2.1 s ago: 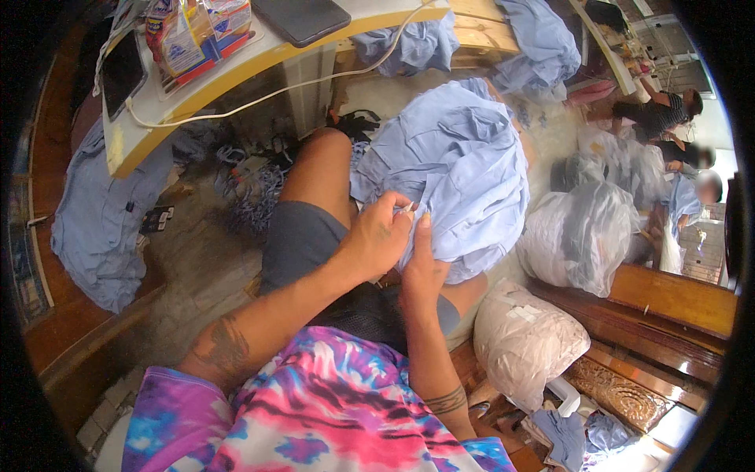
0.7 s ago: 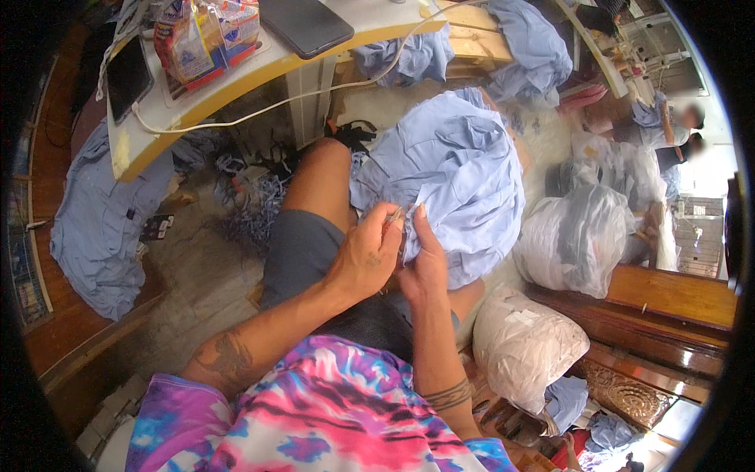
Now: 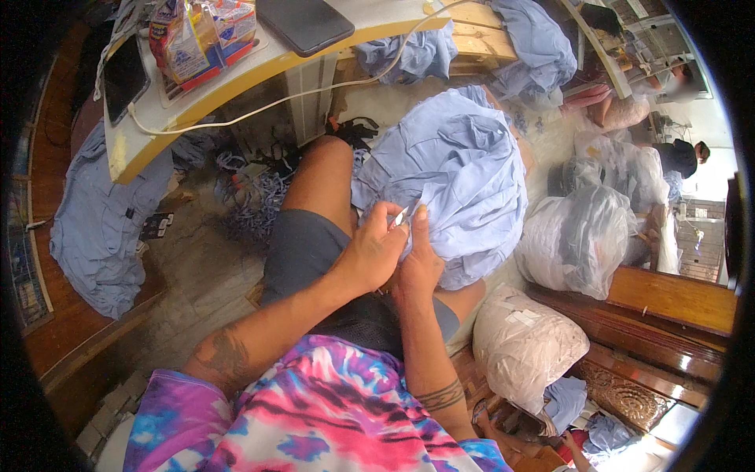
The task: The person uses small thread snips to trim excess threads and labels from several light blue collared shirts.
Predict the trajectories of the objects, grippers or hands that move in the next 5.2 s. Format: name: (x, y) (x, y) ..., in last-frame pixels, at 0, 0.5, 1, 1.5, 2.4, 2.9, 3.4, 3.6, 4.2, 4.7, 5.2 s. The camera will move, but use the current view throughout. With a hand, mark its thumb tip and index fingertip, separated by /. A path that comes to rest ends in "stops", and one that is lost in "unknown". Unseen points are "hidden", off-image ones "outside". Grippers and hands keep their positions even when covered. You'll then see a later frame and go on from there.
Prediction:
small red thread snips: (399, 218) (402, 208) (398, 199) (399, 223) (401, 214) (400, 210) (396, 192) (403, 202) (395, 201) (402, 207) (395, 199)
left hand: (402, 226)/(398, 215) (409, 218)/(411, 218) (402, 205)/(403, 206) (405, 231)/(414, 212) (407, 226)/(415, 212) (405, 219)/(407, 221) (401, 204)/(404, 203) (406, 211)/(410, 206) (402, 211)/(406, 201) (404, 219)/(410, 205) (399, 208)/(403, 191)
right hand: (421, 214)/(417, 210) (424, 218)/(427, 212) (424, 239)/(429, 230) (435, 216)/(417, 211) (435, 209)/(414, 200) (419, 219)/(408, 220) (424, 228)/(411, 220) (425, 206)/(409, 207) (411, 221)/(403, 214) (425, 217)/(403, 213) (414, 210)/(395, 201)

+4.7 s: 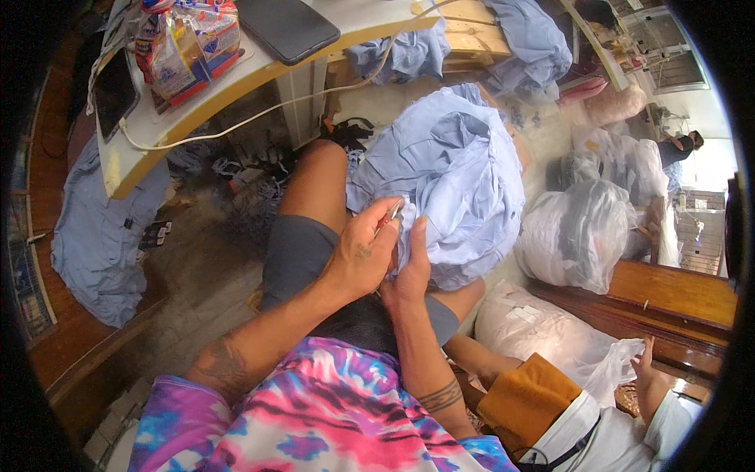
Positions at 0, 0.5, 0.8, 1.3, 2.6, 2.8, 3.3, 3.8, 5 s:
small red thread snips: (394, 211) (387, 203) (385, 194) (433, 171) (431, 183) (393, 173) (426, 206) (437, 263) (446, 263)
light blue collared shirt: (444, 195) (443, 193) (442, 195) (477, 194) (503, 161) hidden hidden hidden hidden
light blue collared shirt with black tag: hidden hidden hidden hidden (461, 248) (465, 188) (473, 174) (462, 197) (472, 198)
left hand: (395, 223)/(402, 208) (391, 213)/(395, 194) (391, 206)/(398, 195) (457, 192)/(449, 185) (440, 190)/(431, 185) (415, 184)/(405, 172) (451, 216)/(441, 209) (463, 288)/(453, 280) (466, 280)/(468, 264)
right hand: (418, 220)/(396, 216) (407, 213)/(387, 205) (400, 221)/(383, 211) (496, 215)/(458, 208) (541, 104)/(539, 99) (517, 156)/(541, 147) (563, 178)/(557, 176) (448, 290)/(467, 277) (471, 273)/(488, 260)

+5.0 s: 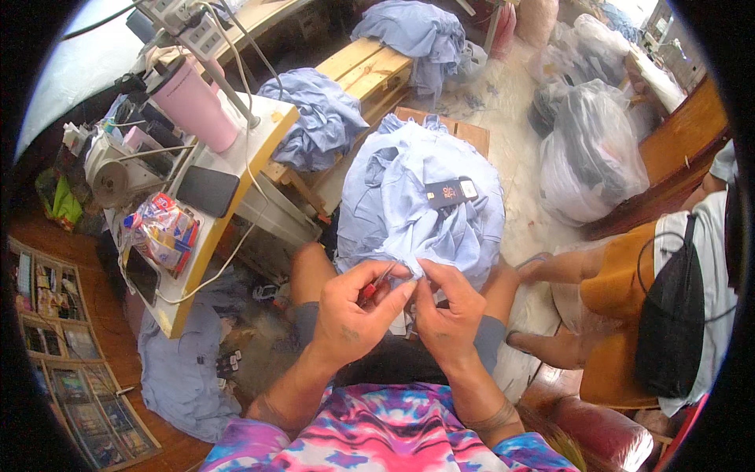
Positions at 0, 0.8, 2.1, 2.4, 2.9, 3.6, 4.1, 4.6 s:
small red thread snips: (376, 284) (364, 270) (367, 267) (370, 262) (379, 263) (380, 275) (375, 266) (383, 250)
left hand: (404, 289)/(400, 274) (387, 279)/(396, 279) (394, 282)/(397, 282) (389, 275)/(390, 280) (393, 277)/(400, 281) (412, 285)/(407, 278) (407, 270)/(407, 273) (399, 259)/(397, 273)
right hand: (419, 279)/(423, 261) (411, 291)/(415, 279) (420, 285)/(422, 276) (419, 292)/(425, 278) (414, 294)/(420, 281) (426, 275)/(422, 273) (422, 270)/(416, 270) (434, 262)/(425, 261)

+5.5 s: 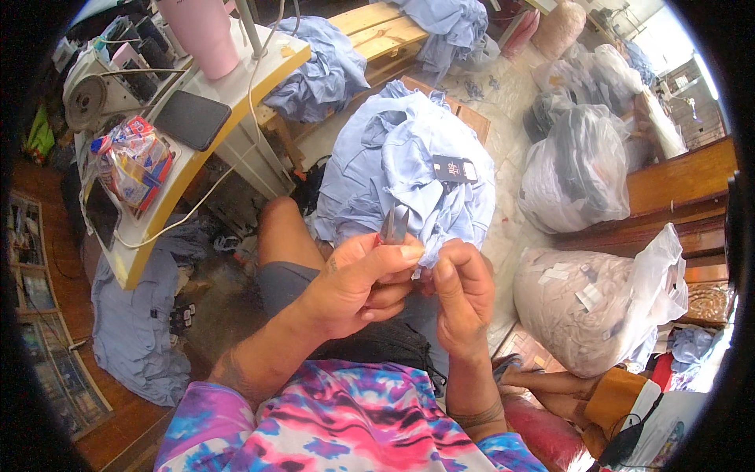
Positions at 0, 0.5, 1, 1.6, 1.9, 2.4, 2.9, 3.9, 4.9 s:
small red thread snips: (394, 228) (385, 242) (392, 231) (384, 231) (375, 259) (378, 272) (374, 268) (356, 234) (374, 251)
light blue collared shirt with black tag: (419, 186) (414, 184) (416, 183) (406, 185) (400, 185) (396, 182) (393, 181) (388, 178) (416, 196)
left hand: (410, 247)/(411, 257) (412, 253)/(409, 258) (407, 243)/(413, 254) (398, 240)/(404, 255) (372, 267)/(393, 261) (392, 286)/(398, 251) (386, 279)/(395, 251) (387, 237)/(387, 238) (410, 270)/(408, 285)
right hand: (440, 265)/(431, 272) (429, 259)/(420, 268) (428, 262)/(420, 267) (429, 265)/(422, 271) (421, 254)/(418, 255) (418, 246)/(413, 244) (410, 245)/(404, 246) (405, 250)/(406, 250) (442, 288)/(432, 294)

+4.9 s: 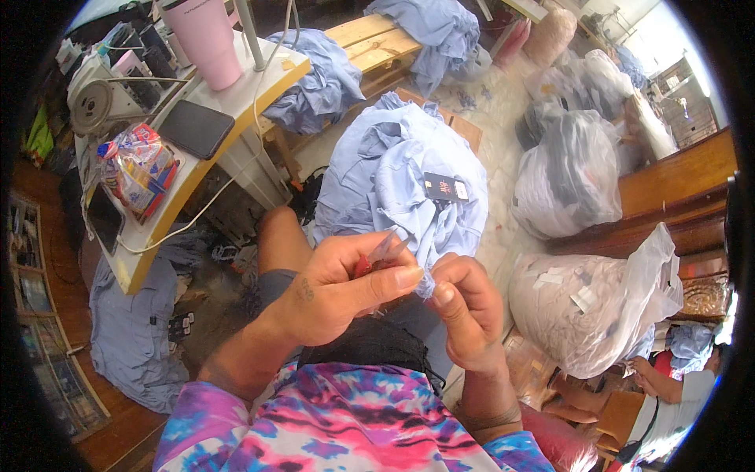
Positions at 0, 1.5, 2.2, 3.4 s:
small red thread snips: (377, 254) (377, 280) (376, 268) (323, 207)
light blue collared shirt with black tag: (415, 203) (394, 194) (386, 193) (390, 188)
left hand: (410, 270)/(409, 285) (391, 292)/(394, 270) (377, 271)/(389, 274) (340, 211)/(349, 231)
right hand: (440, 288)/(431, 294) (424, 258)/(410, 259) (407, 254)/(403, 254) (415, 258)/(400, 260)

